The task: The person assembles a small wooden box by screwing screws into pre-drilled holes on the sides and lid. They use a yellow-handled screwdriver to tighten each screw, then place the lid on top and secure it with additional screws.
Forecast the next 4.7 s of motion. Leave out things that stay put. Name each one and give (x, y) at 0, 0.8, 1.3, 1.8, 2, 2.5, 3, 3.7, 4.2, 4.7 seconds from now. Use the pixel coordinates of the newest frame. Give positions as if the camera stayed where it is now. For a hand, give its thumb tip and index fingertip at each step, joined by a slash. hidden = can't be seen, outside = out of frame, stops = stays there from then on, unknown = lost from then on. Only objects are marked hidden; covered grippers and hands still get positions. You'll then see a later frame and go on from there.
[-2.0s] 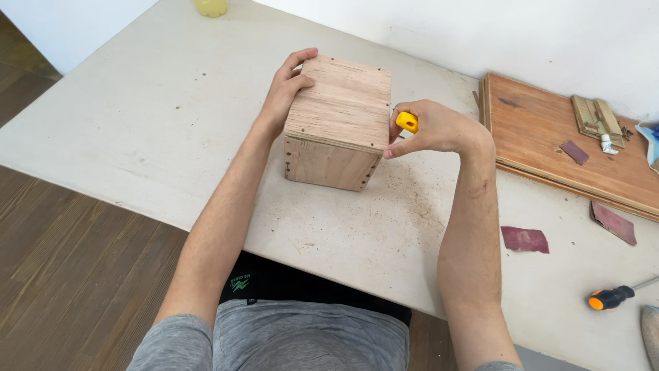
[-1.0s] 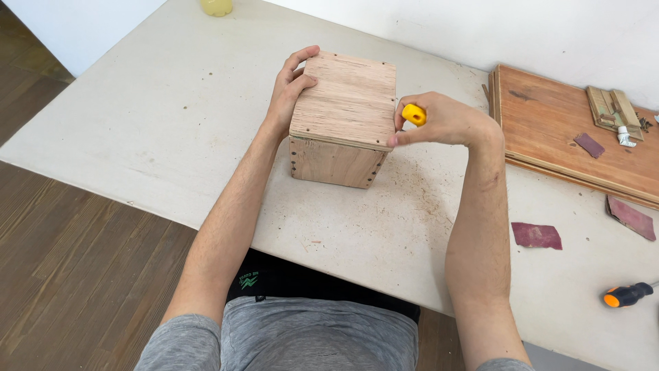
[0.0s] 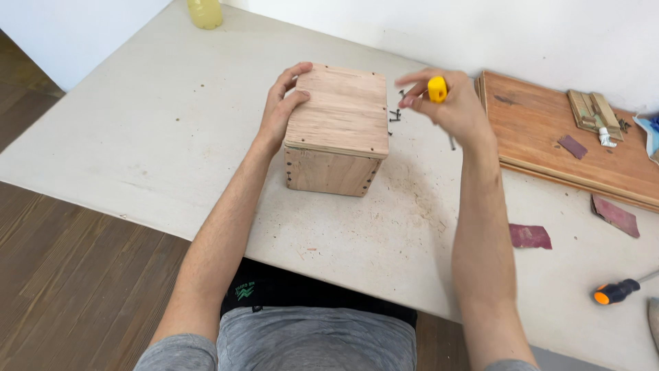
yellow-handled screwdriver: (439, 95) (401, 147) (402, 150) (415, 134) (460, 85) (416, 70) (399, 78) (391, 86) (393, 89) (409, 91)
small black screw: (403, 95) (371, 144) (372, 143) (374, 146) stops
left hand: (304, 97)/(312, 70) (305, 99)/(313, 71) (353, 136)/(354, 128) (362, 141)/(358, 126) (366, 145)/(364, 130) (371, 145)/(369, 143) (372, 147)/(370, 143) (372, 166)/(354, 119) stops
right hand: (400, 109)/(394, 93) (370, 148)/(371, 145) (373, 145)/(370, 142) (387, 123)/(382, 114) (501, 27)/(471, 32) (463, 6)/(429, 13) (432, 28)/(403, 8) (399, 59)/(405, 29) (378, 70)/(407, 38) (422, 47)/(421, 47)

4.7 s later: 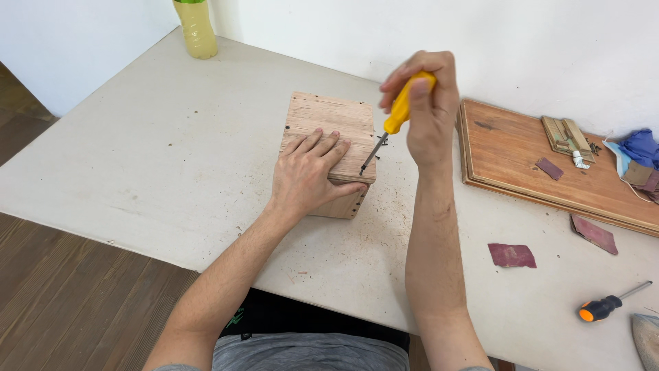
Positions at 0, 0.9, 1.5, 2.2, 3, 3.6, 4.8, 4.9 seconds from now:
yellow-handled screwdriver: (397, 117) (390, 112) (393, 107) (382, 103) (387, 108) (391, 109) (395, 107) (397, 109)
right hand: (408, 79)/(407, 79) (413, 77)/(388, 73) (421, 68)/(381, 81) (393, 68)/(378, 88) (406, 78)/(369, 96) (404, 72)/(389, 84) (387, 76)/(390, 77) (396, 75)/(395, 80)

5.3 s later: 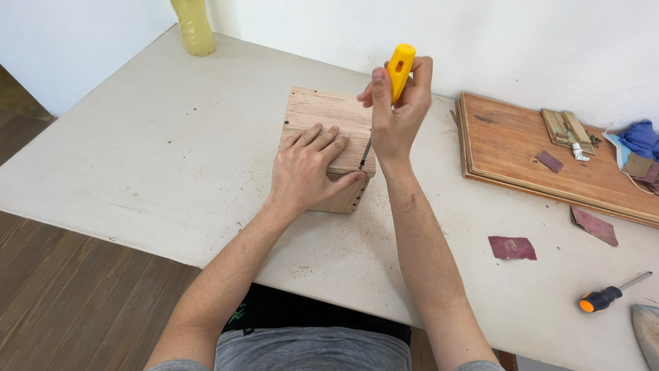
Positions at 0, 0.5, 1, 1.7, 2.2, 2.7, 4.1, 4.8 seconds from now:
right hand: (384, 68)/(386, 73) (386, 66)/(401, 80) (406, 74)/(388, 73) (402, 69)/(394, 69) (394, 69)/(391, 69) (397, 77)/(381, 69) (380, 73)/(371, 87) (408, 73)/(380, 85)

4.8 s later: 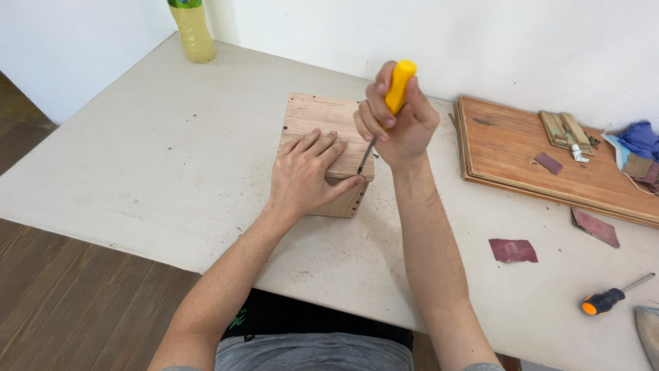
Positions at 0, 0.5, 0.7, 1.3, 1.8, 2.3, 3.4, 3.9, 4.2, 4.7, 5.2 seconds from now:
yellow-handled screwdriver: (390, 108) (386, 109) (384, 108) (379, 112) (384, 113) (381, 109) (387, 111) (381, 113) (380, 111) (386, 116) (371, 115)
left hand: (362, 178)/(344, 145) (362, 178)/(345, 144) (362, 177)/(344, 143) (360, 177)/(344, 143) (361, 178)/(344, 144) (361, 178)/(345, 145) (362, 178)/(344, 144) (354, 169)/(344, 144) (340, 160)/(344, 145) stops
right hand: (405, 77)/(378, 88) (401, 76)/(376, 65) (401, 69)/(372, 76) (391, 79)/(379, 65) (409, 71)/(389, 73) (385, 78)/(372, 71) (410, 68)/(393, 89) (394, 72)/(381, 83) (383, 71)/(374, 81) (393, 93)/(391, 102) (382, 71)/(369, 77)

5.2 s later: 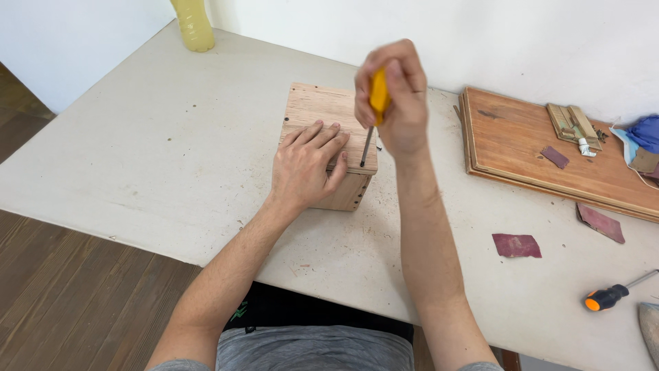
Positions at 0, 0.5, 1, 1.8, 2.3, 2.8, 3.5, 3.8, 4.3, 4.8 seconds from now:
yellow-handled screwdriver: (377, 106) (381, 102) (362, 107) (373, 104) (372, 111) (365, 111) (360, 114) (367, 110) (368, 103) (380, 102)
small black screw: (362, 164) (357, 164) (347, 168) (351, 168) (349, 167) (350, 166) (352, 167) (351, 165) (357, 164) (363, 163)
right hand: (389, 59)/(376, 65) (386, 55)/(374, 62) (378, 73)/(367, 62) (367, 70)/(370, 60) (380, 96)/(394, 86) (367, 94)/(379, 88) (355, 88)/(359, 82) (368, 88)/(378, 82) (358, 75)/(359, 59) (363, 79)/(368, 59)

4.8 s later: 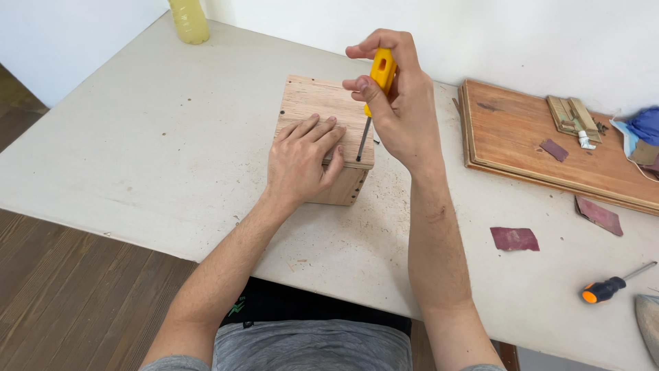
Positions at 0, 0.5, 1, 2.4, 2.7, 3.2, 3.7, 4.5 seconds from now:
yellow-handled screwdriver: (375, 96) (417, 131) (419, 170) (419, 170) (419, 170) (419, 170) (419, 170) (443, 108)
small black screw: (358, 159) (371, 145) stops
small black screw: (376, 142) (376, 142) (379, 141) (312, 157) (317, 161) (320, 158) (355, 159) (353, 157)
left hand: (339, 149)/(343, 131) (342, 149)/(347, 130) (341, 148)/(348, 130) (301, 126)/(338, 125) (301, 136)/(334, 132) (308, 105)/(304, 81) (301, 126)/(299, 110) (355, 155)/(351, 158)
right hand: (360, 72)/(365, 51) (407, 134)/(402, 123) (385, 147)/(388, 138) (321, 155)/(319, 159) (326, 162)/(323, 162) (333, 171)/(321, 156) (402, 148)/(396, 128) (436, 108)/(443, 66)

